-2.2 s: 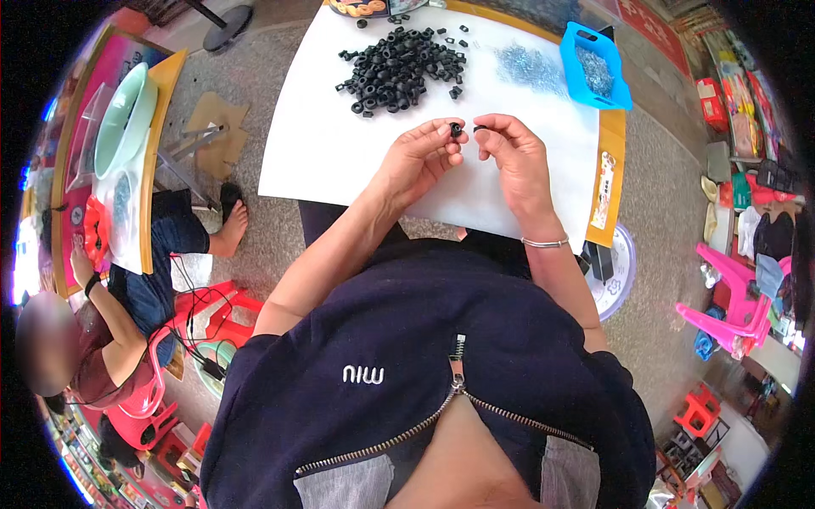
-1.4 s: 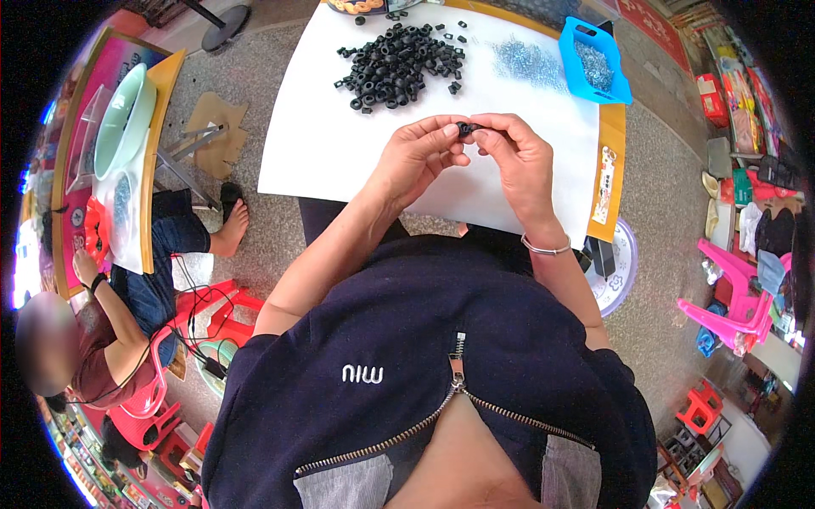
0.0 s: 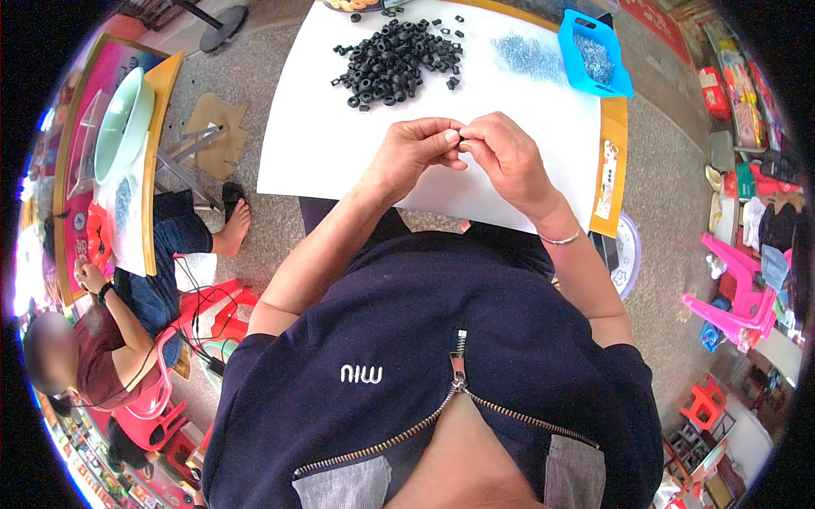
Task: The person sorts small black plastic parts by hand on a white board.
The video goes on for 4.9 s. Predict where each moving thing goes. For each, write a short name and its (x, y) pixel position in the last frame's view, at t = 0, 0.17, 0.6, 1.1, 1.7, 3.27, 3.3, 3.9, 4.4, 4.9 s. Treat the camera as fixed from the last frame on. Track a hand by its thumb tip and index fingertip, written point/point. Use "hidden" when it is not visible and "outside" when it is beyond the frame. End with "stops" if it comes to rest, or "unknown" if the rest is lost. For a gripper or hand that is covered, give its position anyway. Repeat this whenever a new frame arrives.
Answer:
black plastic barrel housing: (460, 137) hidden hidden hidden hidden (493, 129) stops
left hand: (455, 133)/(464, 129) (457, 136)/(467, 132) (468, 146)/(475, 148) (469, 127)/(482, 143) (492, 124)/(500, 125) (482, 115)/(501, 118) (482, 115)/(499, 117) (477, 118)/(488, 117) (474, 114)/(492, 111) (480, 121)/(493, 117)
right hand: (471, 142)/(470, 135) (471, 146)/(469, 138) (473, 153)/(471, 146) (472, 111)/(456, 119) (510, 88)/(480, 93) (505, 134)/(505, 113) (504, 135)/(504, 113) (505, 125)/(500, 113) (507, 129)/(504, 114) (509, 133)/(506, 118)

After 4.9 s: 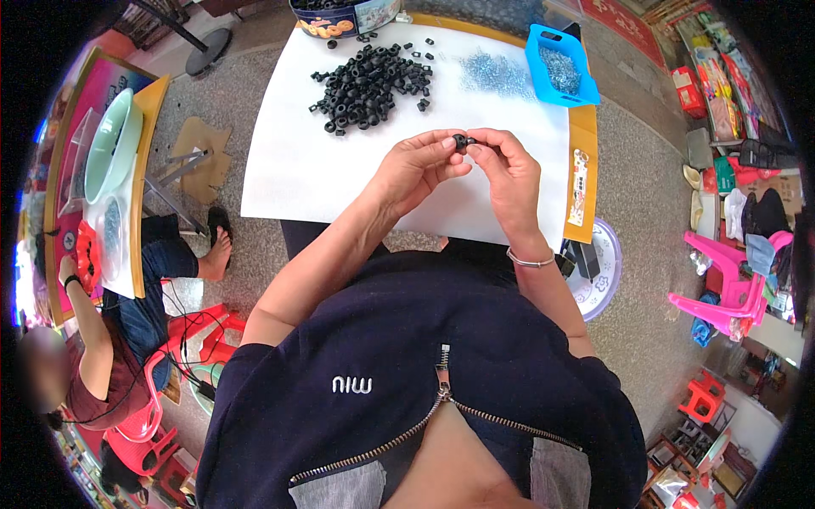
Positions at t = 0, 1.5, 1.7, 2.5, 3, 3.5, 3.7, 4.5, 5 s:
black plastic barrel housing: (460, 141) (458, 151) (474, 142) (498, 159) (492, 168) (490, 165) (490, 164) (484, 154) (531, 157)
small black plastic plunger insert: (471, 141) (469, 151) (484, 144) (509, 163) (501, 171) (501, 168) hidden hidden hidden
left hand: (448, 139)/(461, 135) (452, 146)/(462, 145) (467, 138)/(478, 137) (491, 154)/(498, 153) (485, 164)/(493, 163) (484, 163)/(494, 156) (488, 164)/(495, 154) (477, 147)/(494, 151) (532, 167)/(538, 151)
right hand: (476, 149)/(472, 135) (478, 157)/(469, 142) (492, 150)/(488, 138) (517, 169)/(511, 158) (507, 176)/(504, 165) (506, 173)/(504, 162) (501, 171)/(499, 160) (505, 164)/(505, 147) (545, 160)/(534, 147)

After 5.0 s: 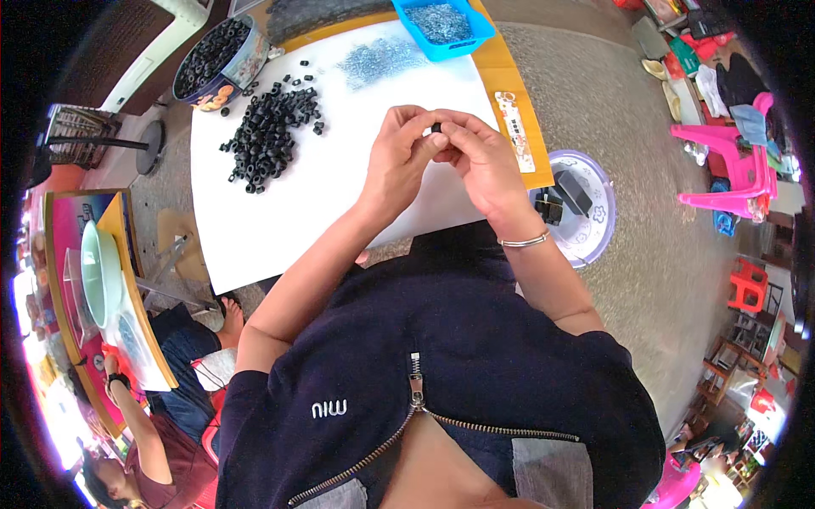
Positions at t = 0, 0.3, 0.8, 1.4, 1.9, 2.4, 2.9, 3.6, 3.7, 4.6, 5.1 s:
black plastic barrel housing: (437, 127) (484, 130) (525, 85) (506, 77) (505, 79) (512, 84) (515, 81) (423, 118) (402, 130) (380, 149) (383, 147)
small black plastic plunger insert: hidden hidden hidden hidden hidden hidden hidden (414, 122) (394, 133) (374, 152) (355, 151)
left hand: (441, 137)/(442, 118) (486, 141)/(493, 122) (525, 93)/(525, 72) (501, 83)/(501, 72) (497, 87)/(498, 75) (503, 93)/(503, 79) (505, 86)/(504, 77) (411, 130)/(412, 116) (390, 141)/(392, 128) (367, 159)/(366, 145) (349, 160)/(349, 147)
right hand: (451, 123)/(437, 115) (497, 126)/(483, 121) (532, 84)/(524, 79) (512, 79)/(508, 71) (512, 82)/(508, 72) (516, 89)/(516, 79) (516, 86)/(515, 78) (430, 122)/(424, 111) (408, 133)/(403, 123) (391, 146)/(382, 139) (395, 141)/(386, 146)

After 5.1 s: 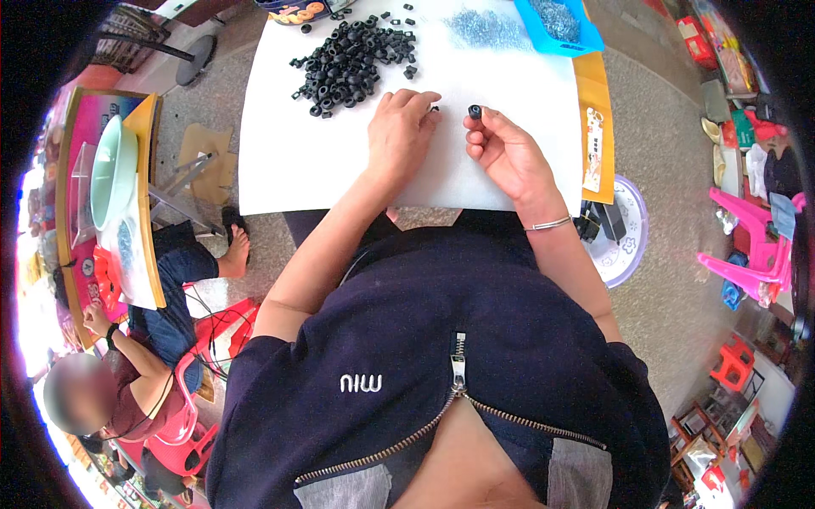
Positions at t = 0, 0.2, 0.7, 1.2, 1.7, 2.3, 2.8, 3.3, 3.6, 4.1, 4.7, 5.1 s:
black plastic barrel housing: (475, 112) (469, 113) (398, 105) (426, 115) (441, 125) (445, 130) (447, 129) (448, 131) (450, 132) (450, 142) (444, 148) hidden
small black plastic plunger insert: (436, 108) (444, 114) (467, 131) (470, 135) (468, 112) (454, 124) (458, 124) (455, 129) (454, 131) (453, 140) (451, 145) hidden
left hand: (431, 114)/(434, 101) (451, 113)/(454, 95) (388, 106)/(399, 97) (415, 117)/(432, 106) (431, 128)/(443, 115) (437, 132)/(448, 118) (436, 129)/(448, 120) (440, 133)/(447, 122) (440, 133)/(446, 124) (441, 136)/(450, 133) stops
right hand: (490, 111)/(477, 112) (485, 112)/(472, 114) (477, 110)/(474, 105) (474, 138)/(470, 132) (479, 112)/(467, 101) (463, 128)/(454, 116) (469, 126)/(462, 116) (465, 132)/(459, 123) (463, 132)/(457, 123) (463, 139)/(457, 133) (457, 150)/(455, 145) (456, 148)/(452, 139)

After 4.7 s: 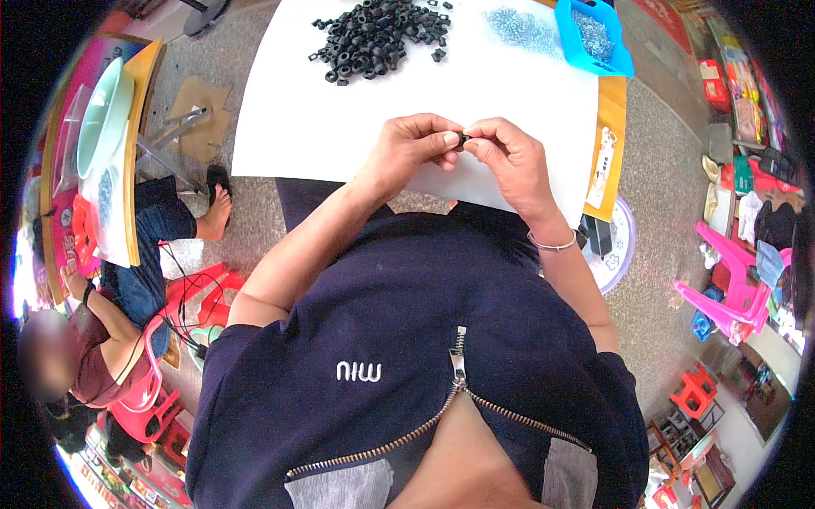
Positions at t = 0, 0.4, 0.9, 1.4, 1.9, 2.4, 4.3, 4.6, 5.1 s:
black plastic barrel housing: (460, 139) hidden hidden hidden hidden (477, 125) hidden hidden hidden
small black plastic plunger insert: (467, 137) hidden hidden hidden hidden (486, 118) hidden hidden hidden
left hand: (456, 135)/(461, 134) (458, 132)/(464, 130) (462, 128)/(471, 129) (479, 137)/(489, 129) (466, 110)/(479, 118) (469, 119)/(479, 116) (473, 126)/(488, 140) stops
right hand: (472, 143)/(471, 137) (472, 141)/(471, 131) (477, 129)/(477, 115) (490, 115)/(473, 118) (477, 126)/(476, 108) (486, 129)/(484, 117) (483, 103)/(458, 108) (491, 97)/(454, 109) (470, 108)/(449, 122)

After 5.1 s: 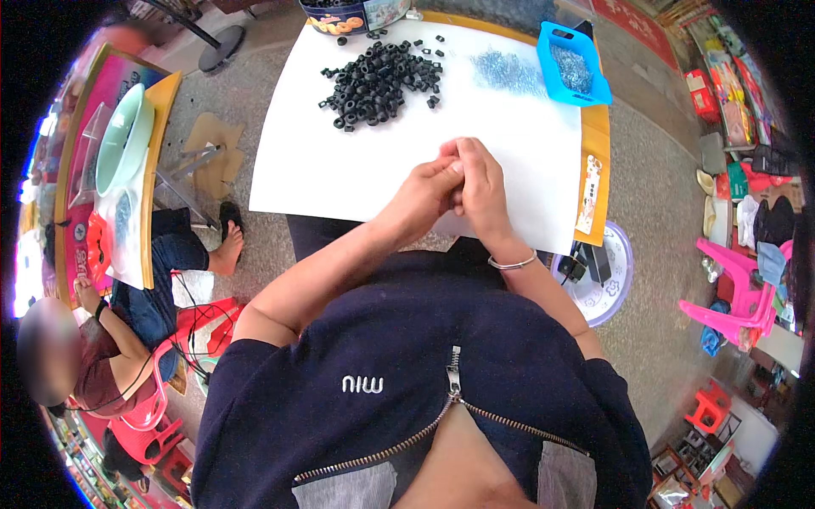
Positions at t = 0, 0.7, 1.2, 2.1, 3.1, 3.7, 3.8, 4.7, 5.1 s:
left hand: (464, 163)/(480, 172) (435, 142)/(461, 152) (443, 150)/(464, 154) (454, 161)/(465, 159) (444, 163)/(460, 157) (443, 166)/(457, 156) (446, 168)/(460, 158) stops
right hand: (464, 148)/(446, 162) (460, 167)/(461, 147) (462, 166)/(461, 149) (473, 162)/(469, 155) (488, 159)/(477, 147) (475, 165)/(468, 150) (477, 165)/(470, 151) (472, 167)/(470, 160) (467, 174)/(469, 162)

